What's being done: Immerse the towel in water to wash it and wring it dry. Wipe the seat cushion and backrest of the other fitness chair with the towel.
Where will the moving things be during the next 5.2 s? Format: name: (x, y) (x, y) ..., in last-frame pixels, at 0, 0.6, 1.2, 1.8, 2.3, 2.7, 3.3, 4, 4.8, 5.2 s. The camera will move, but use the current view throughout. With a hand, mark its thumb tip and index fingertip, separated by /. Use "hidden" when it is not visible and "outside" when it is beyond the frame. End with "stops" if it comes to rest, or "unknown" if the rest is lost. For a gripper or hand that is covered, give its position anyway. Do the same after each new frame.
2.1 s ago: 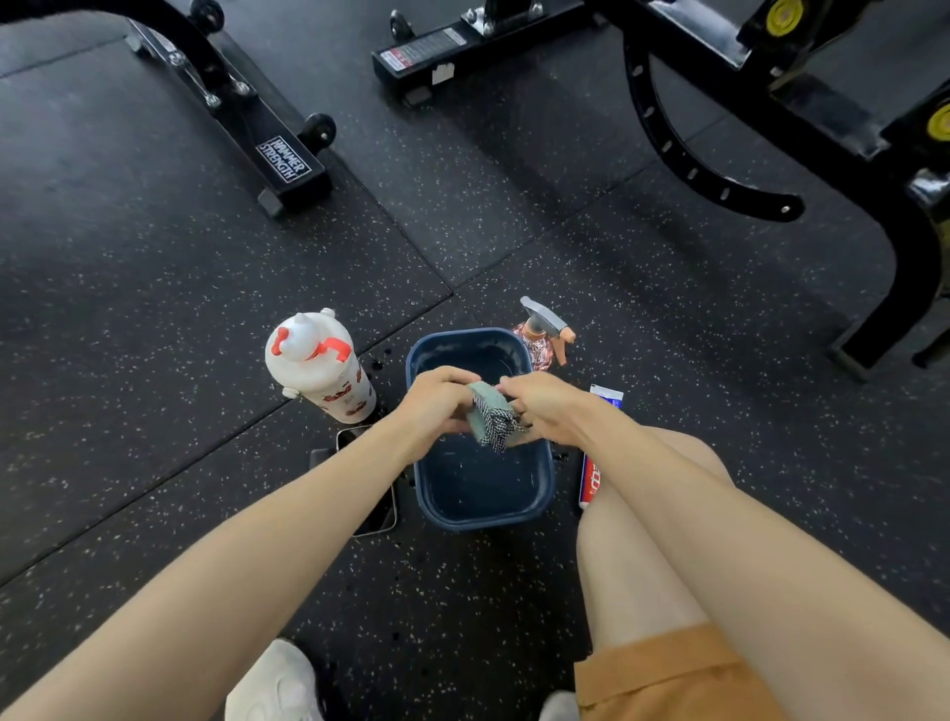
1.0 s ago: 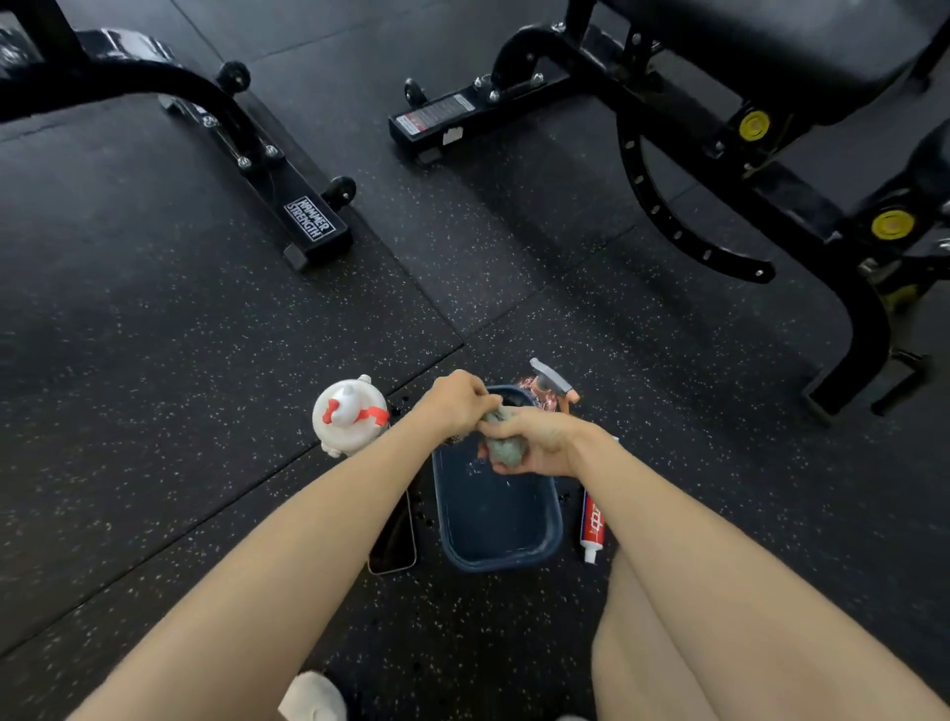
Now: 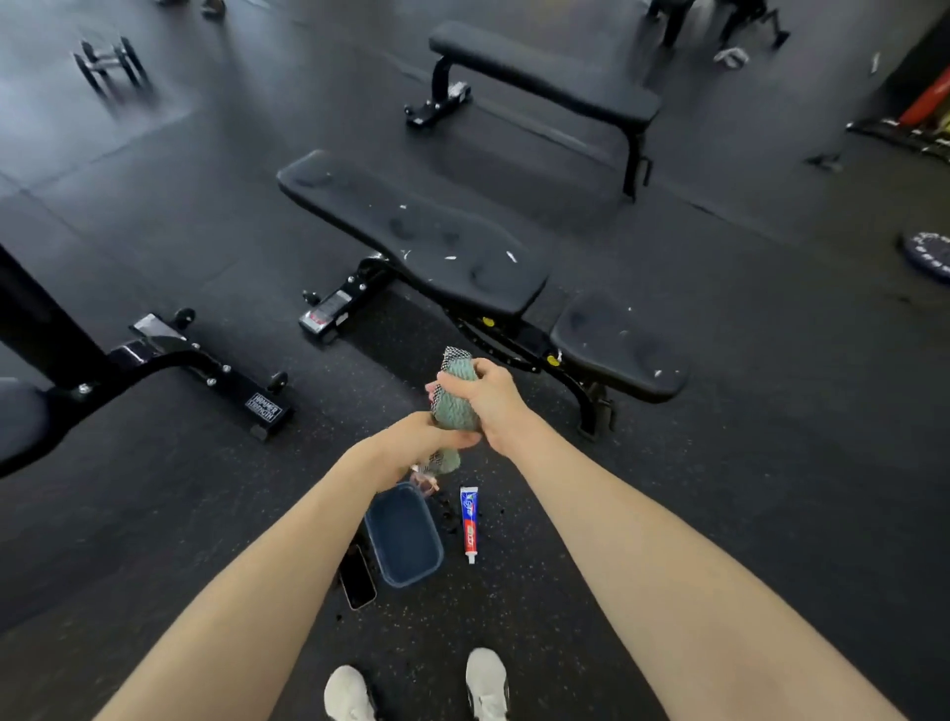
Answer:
green mesh towel: (454, 404) (561, 400) (522, 424) (558, 421) (638, 398) (708, 352) (781, 337) (794, 268) (739, 248) (710, 269)
left hand: (479, 445)/(477, 433) (575, 381)/(555, 358) (560, 370)/(549, 359) (577, 353)/(600, 357) (653, 375)/(640, 354) (668, 317)/(675, 319) (748, 321)/(757, 297) (795, 220)/(793, 242) (747, 246)/(738, 244) (712, 270)/(705, 263)
right hand: (434, 380)/(445, 376) (565, 371)/(582, 338) (613, 358)/(636, 347) (584, 400)/(579, 365) (661, 360)/(640, 350) (784, 346)/(760, 342) (816, 337)/(817, 315) (853, 243)/(831, 262) (759, 241)/(741, 246) (736, 265)/(729, 273)

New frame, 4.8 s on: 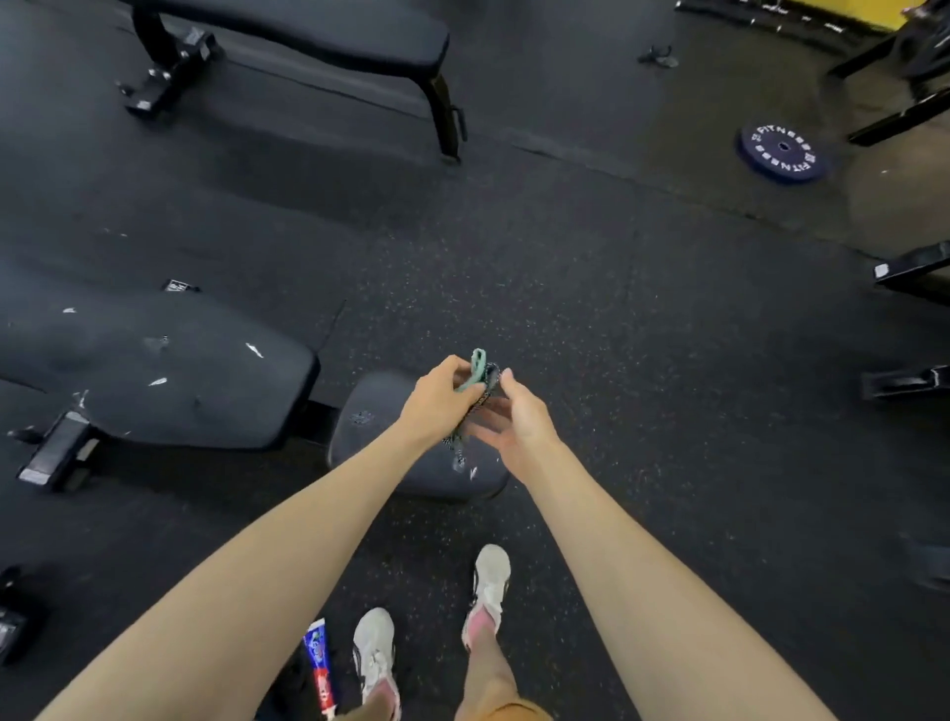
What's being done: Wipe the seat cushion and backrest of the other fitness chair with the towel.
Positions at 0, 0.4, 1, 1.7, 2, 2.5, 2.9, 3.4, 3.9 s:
green mesh towel: (477, 387) (475, 374) (473, 436) (457, 454) (488, 427) (510, 480) (510, 433) (514, 452) (507, 436)
left hand: (485, 385)/(477, 376) (474, 381)/(469, 361) (452, 435)/(473, 425) (462, 455)/(457, 441) (472, 432)/(482, 414) (502, 481)/(517, 465) (494, 433)/(506, 419) (488, 461)/(503, 455) (496, 446)/(504, 434)
right hand: (499, 374)/(481, 378) (505, 363)/(503, 367) (478, 423)/(469, 426) (500, 473)/(495, 470) (514, 486)/(522, 477) (512, 489)/(509, 474) (511, 489)/(511, 476) (500, 479)/(510, 469) (501, 481)/(510, 468)

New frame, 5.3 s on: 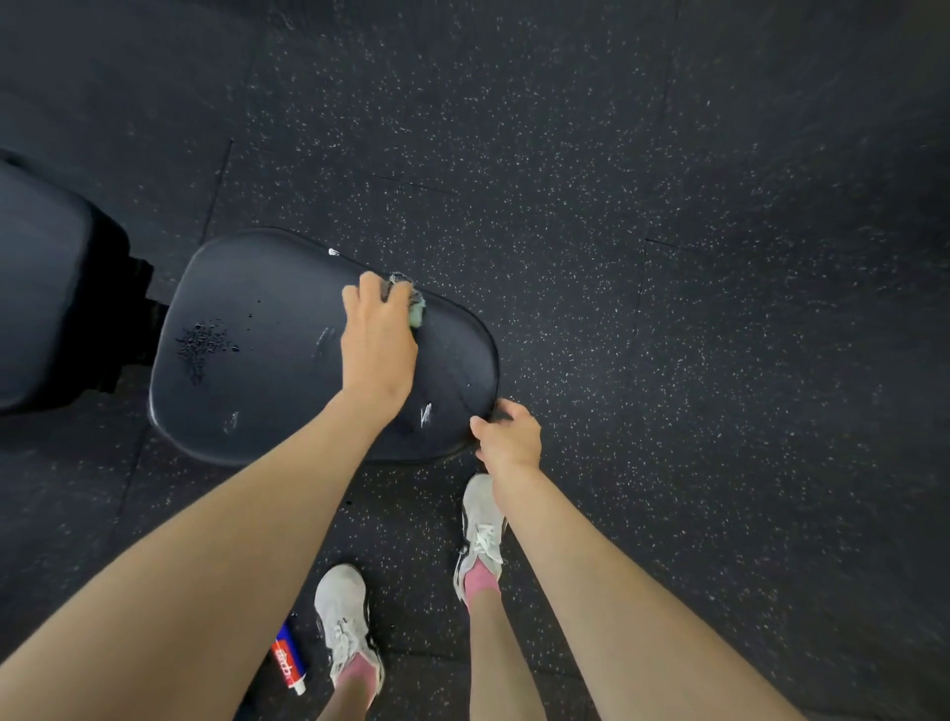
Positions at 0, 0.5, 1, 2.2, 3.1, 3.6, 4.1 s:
green mesh towel: (410, 302) (396, 334) (475, 324) (385, 279) (337, 240) (309, 227) (375, 265)
left hand: (385, 330)/(399, 295) (363, 366)/(384, 336) (460, 342)/(472, 317) (363, 312)/(385, 272) (314, 275)/(330, 244) (278, 270)/(292, 260) (347, 336)/(355, 306)
right hand: (473, 420)/(490, 399) (471, 395)/(503, 352) (478, 365)/(497, 330) (468, 332)/(492, 305) (393, 306)/(438, 273) (391, 303)/(432, 273) (377, 299)/(414, 264)

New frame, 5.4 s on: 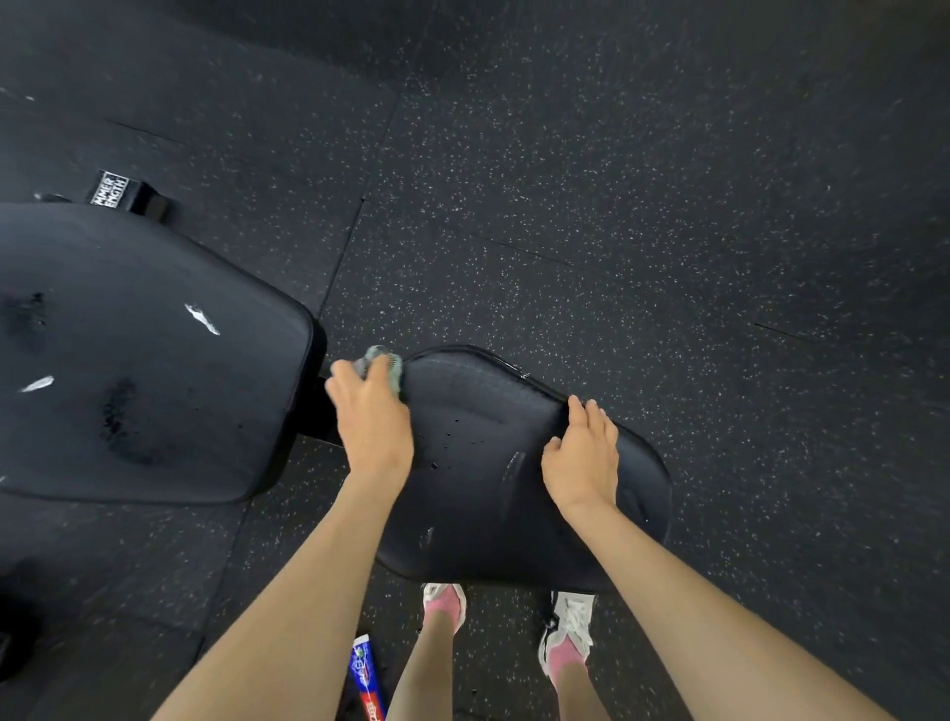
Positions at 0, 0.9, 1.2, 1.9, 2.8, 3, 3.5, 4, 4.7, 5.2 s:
green mesh towel: (382, 369) (399, 396) (536, 436) (569, 481) (546, 477) (494, 460) (356, 435) (407, 476) (392, 498) (480, 552)
left hand: (382, 403)/(382, 360) (403, 424)/(401, 386) (519, 490)/(530, 452) (554, 510)/(562, 486) (522, 522)/(541, 489) (469, 505)/(486, 469) (342, 465)/(352, 420) (393, 515)/(412, 474) (380, 532)/(391, 485) (484, 607)/(485, 556)
right hand: (562, 434)/(582, 390) (560, 464)/(587, 410) (517, 502)/(584, 416) (539, 532)/(616, 466) (531, 544)/(593, 467) (529, 545)/(575, 461) (510, 537)/(559, 460) stops

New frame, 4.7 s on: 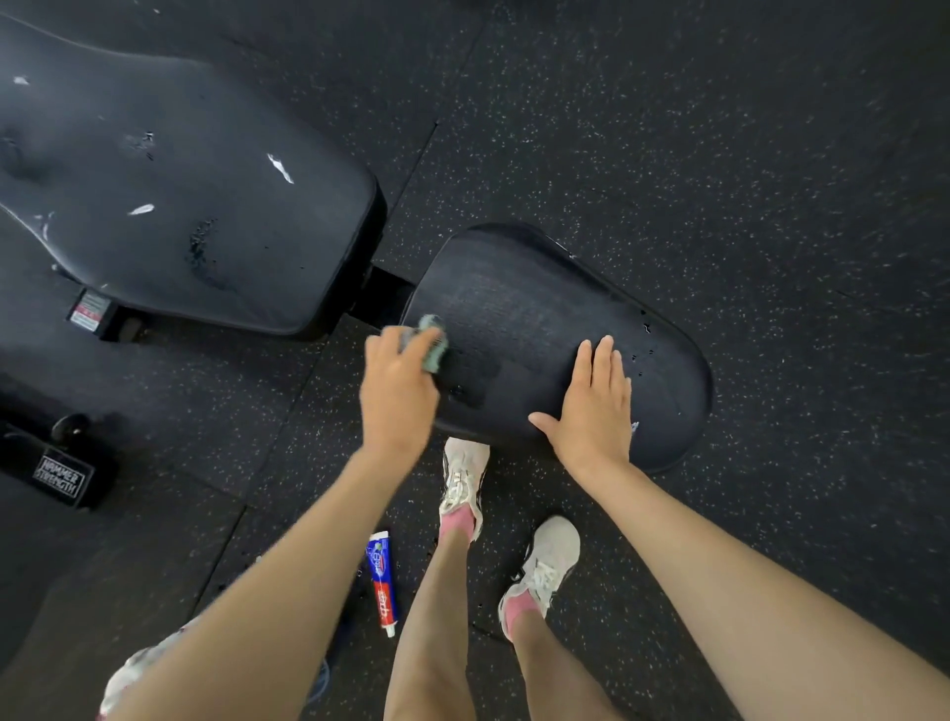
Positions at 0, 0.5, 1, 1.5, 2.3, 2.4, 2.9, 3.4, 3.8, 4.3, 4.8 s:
green mesh towel: (429, 343) (505, 415) (475, 406) (497, 410) (554, 383) (504, 354) (631, 425) (628, 412) (613, 394) (639, 413) (692, 404)
left hand: (414, 372)/(429, 331) (502, 467)/(510, 418) (465, 446)/(480, 407) (484, 452)/(501, 413) (522, 412)/(550, 367) (482, 385)/(495, 339) (588, 446)/(630, 417) (599, 447)/(630, 406) (579, 423)/(611, 384) (601, 431)/(639, 398) (658, 416)/(696, 381)
right hand: (536, 409)/(594, 336) (537, 413)/(593, 339) (536, 427)/(592, 344) (538, 428)/(590, 343) (642, 440)/(721, 415) (658, 440)/(720, 426) (687, 480)/(680, 443) (692, 477)/(682, 439) (697, 484)/(687, 441) (699, 477)/(694, 435) (708, 460)/(700, 420)

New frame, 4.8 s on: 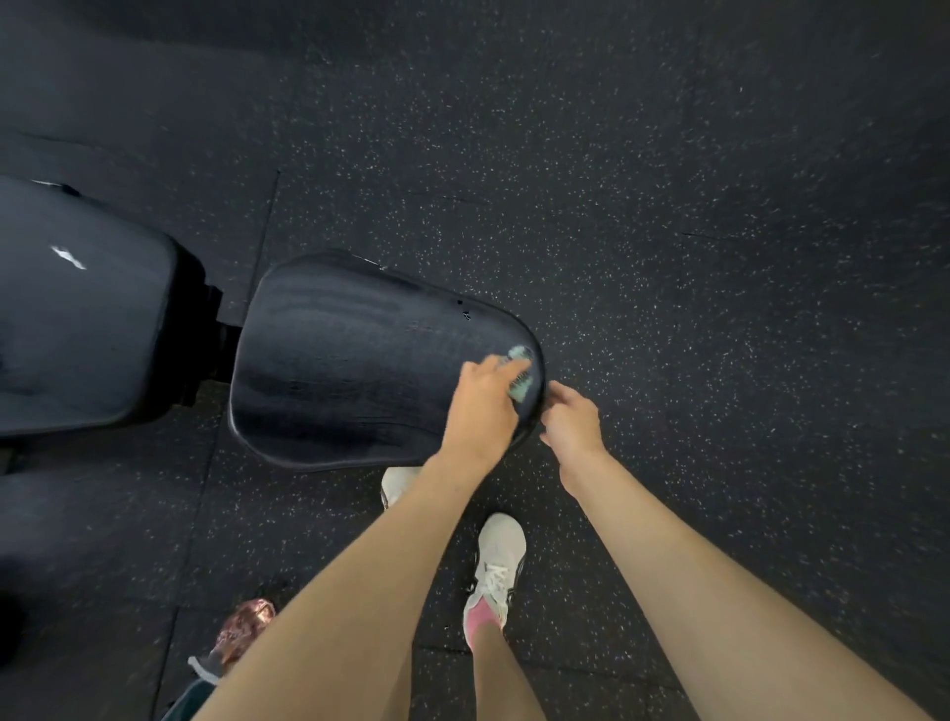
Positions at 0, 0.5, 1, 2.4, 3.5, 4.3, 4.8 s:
green mesh towel: (518, 372) (487, 299) (475, 298) (486, 451) (371, 433) (462, 405) (484, 428)
left hand: (489, 392)/(518, 350) (468, 323)/(484, 279) (444, 315)/(473, 277) (473, 506)/(491, 451) (360, 469)/(361, 425) (445, 430)/(458, 385) (457, 453)/(484, 424)
right hand: (550, 419)/(542, 383) (553, 415)/(540, 381) (561, 416)/(547, 396) (552, 435)/(528, 437) (503, 463)/(492, 456) (516, 446)/(540, 428) (512, 427)/(527, 414)

